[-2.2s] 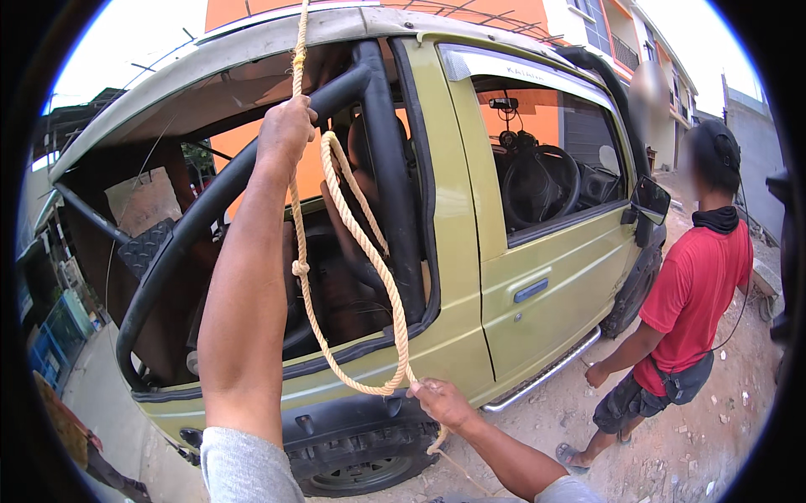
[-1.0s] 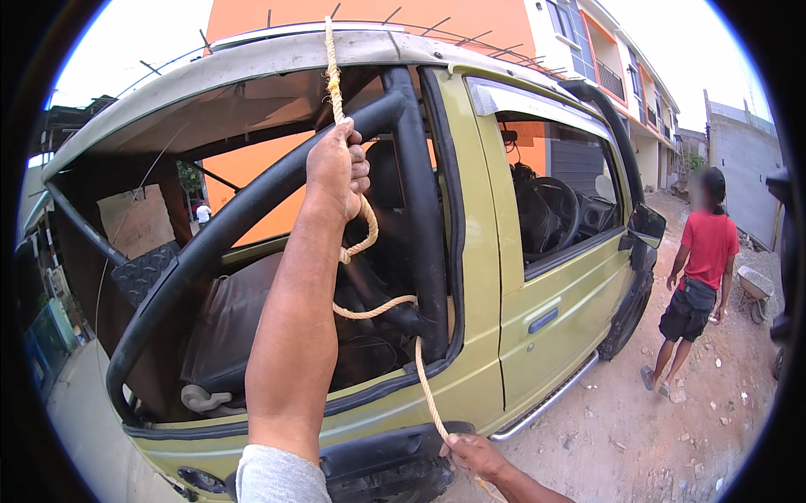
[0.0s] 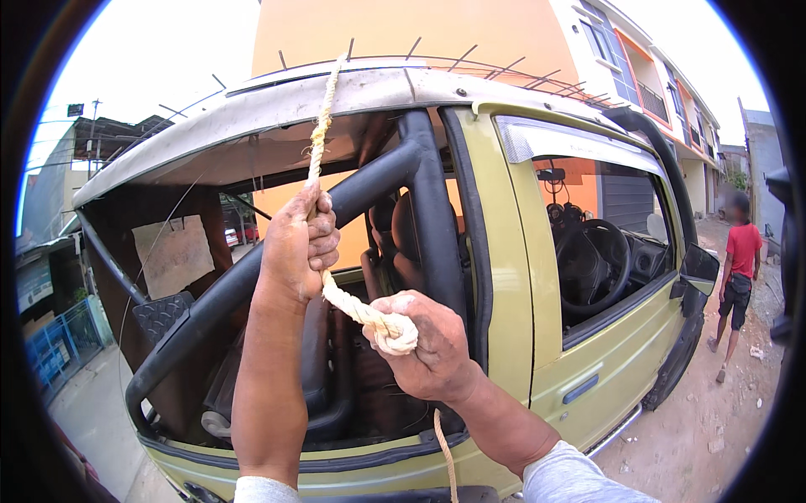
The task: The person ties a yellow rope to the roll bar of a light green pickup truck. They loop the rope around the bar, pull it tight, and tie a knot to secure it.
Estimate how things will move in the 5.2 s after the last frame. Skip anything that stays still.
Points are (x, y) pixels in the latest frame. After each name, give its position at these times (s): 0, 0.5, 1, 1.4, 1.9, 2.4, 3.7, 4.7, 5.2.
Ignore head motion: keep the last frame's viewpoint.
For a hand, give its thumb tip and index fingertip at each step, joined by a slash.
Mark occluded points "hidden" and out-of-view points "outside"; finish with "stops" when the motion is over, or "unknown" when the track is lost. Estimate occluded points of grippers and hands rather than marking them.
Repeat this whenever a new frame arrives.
yellow twisted rope: (388, 331) (127, 324) (202, 157) (366, 151) (391, 198) (381, 168) (385, 143) (393, 131) (401, 141)
left hand: (306, 178)/(317, 201) (280, 152)/(301, 163) (316, 117)/(329, 123) (314, 124)/(321, 131) (311, 103)/(318, 108) (312, 121)/(312, 128) (345, 105)/(340, 100) (336, 63)/(334, 66) (340, 71)/(336, 73)
right hand: (374, 326)/(372, 313) (151, 362)/(178, 345) (157, 195)/(185, 150) (307, 4)/(316, 52) (327, 122)/(346, 111) (318, 67)/(312, 53) (331, 68)/(346, 73) (350, 92)/(356, 69) (346, 83)/(349, 72)

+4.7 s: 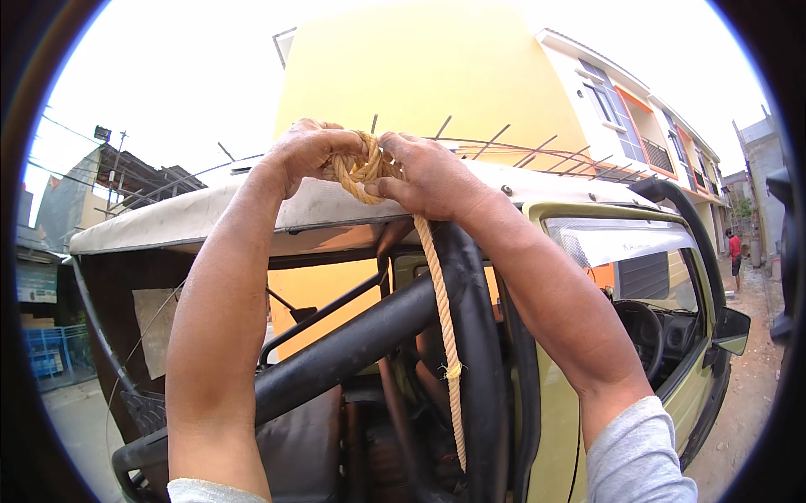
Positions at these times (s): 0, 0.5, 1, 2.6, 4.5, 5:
yellow twisted rope: (426, 239) (435, 253) (437, 261) (412, 261) hidden hidden
left hand: (358, 147)/(355, 150) (363, 160)/(357, 159) (369, 150)/(370, 156) (355, 200)/(338, 180) unknown
right hand: (374, 187)/(381, 156) (370, 176)/(373, 160) (394, 161)/(391, 147) (383, 154)/(379, 154) unknown

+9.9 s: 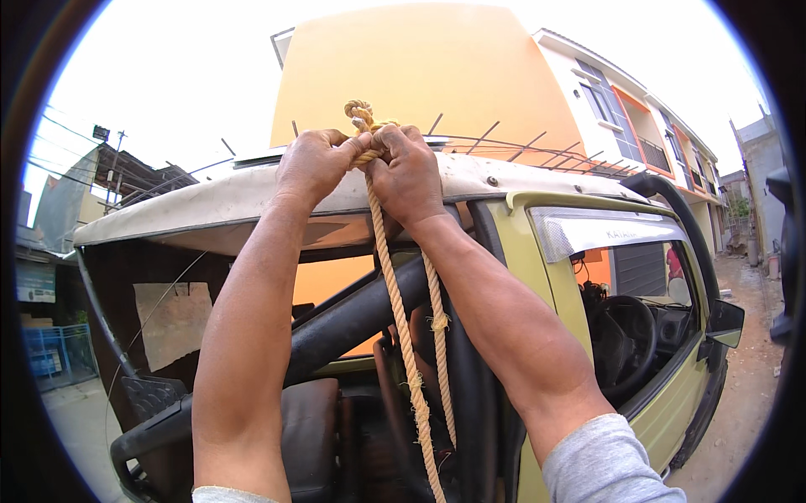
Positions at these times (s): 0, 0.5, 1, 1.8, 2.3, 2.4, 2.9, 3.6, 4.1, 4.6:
yellow twisted rope: (393, 289) (384, 299) (397, 370) (438, 499) outside outside outside (444, 495) outside outside
left hand: (371, 140)/(349, 155) (330, 139)/(333, 149) (357, 196)/(342, 191) (345, 299)/(385, 326) (387, 498)/(419, 498) outside unknown
right hand: (373, 156)/(376, 144) (350, 178)/(352, 165) (344, 191)/(356, 178) (358, 418)/(375, 388) unknown

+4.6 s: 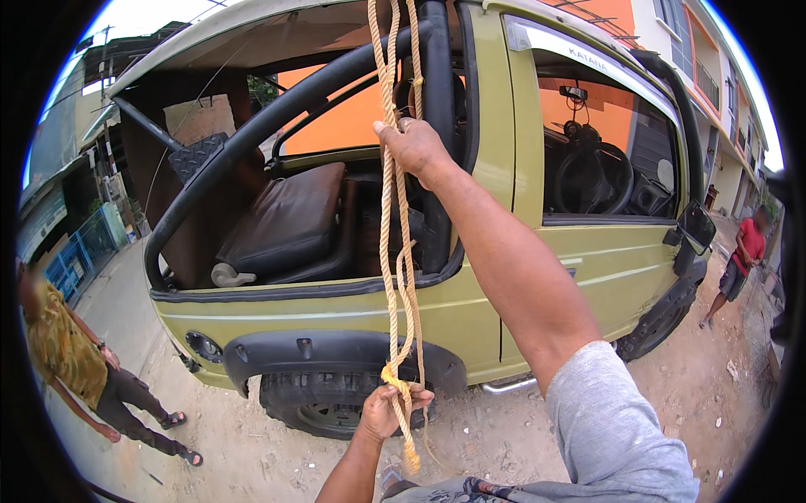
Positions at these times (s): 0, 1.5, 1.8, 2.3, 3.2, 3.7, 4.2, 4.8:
yellow twisted rope: (390, 264) (397, 140) (427, 138) (395, 128) (408, 134) (402, 56) (393, 65) (383, 67)
left hand: (389, 387)/(416, 385) (399, 157)/(409, 153) (356, 295)/(357, 296) (369, 123)/(378, 127) (396, 112)/(404, 113) (371, 32)/(407, 46) (386, 23)/(372, 50) (372, 34)/(376, 51)
right hand: (377, 122)/(392, 137) (486, 475)/(489, 472) (476, 469)/(481, 467) (468, 470)/(475, 467) (378, 54)/(400, 57) (409, 47)/(397, 63) (397, 117)/(395, 140) (503, 124)/(497, 124)

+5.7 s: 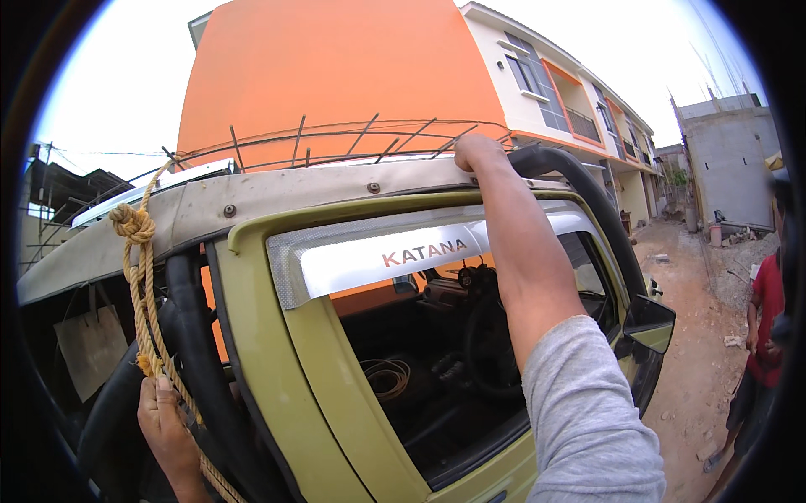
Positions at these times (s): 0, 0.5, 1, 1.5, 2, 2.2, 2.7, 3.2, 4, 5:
yellow twisted rope: (149, 346) (161, 376) (148, 449) (138, 502) (155, 485) outside (208, 500) outside outside (193, 438)
left hand: (156, 376)/(172, 402) (153, 369)/(172, 391) (134, 468)/(166, 491) (116, 470)/(139, 502) outside unknown
right hand: (472, 158)/(461, 146) (290, 186)/(284, 163) (128, 387)/(109, 353) (125, 396)/(102, 358) (119, 443)/(132, 423) outside unknown

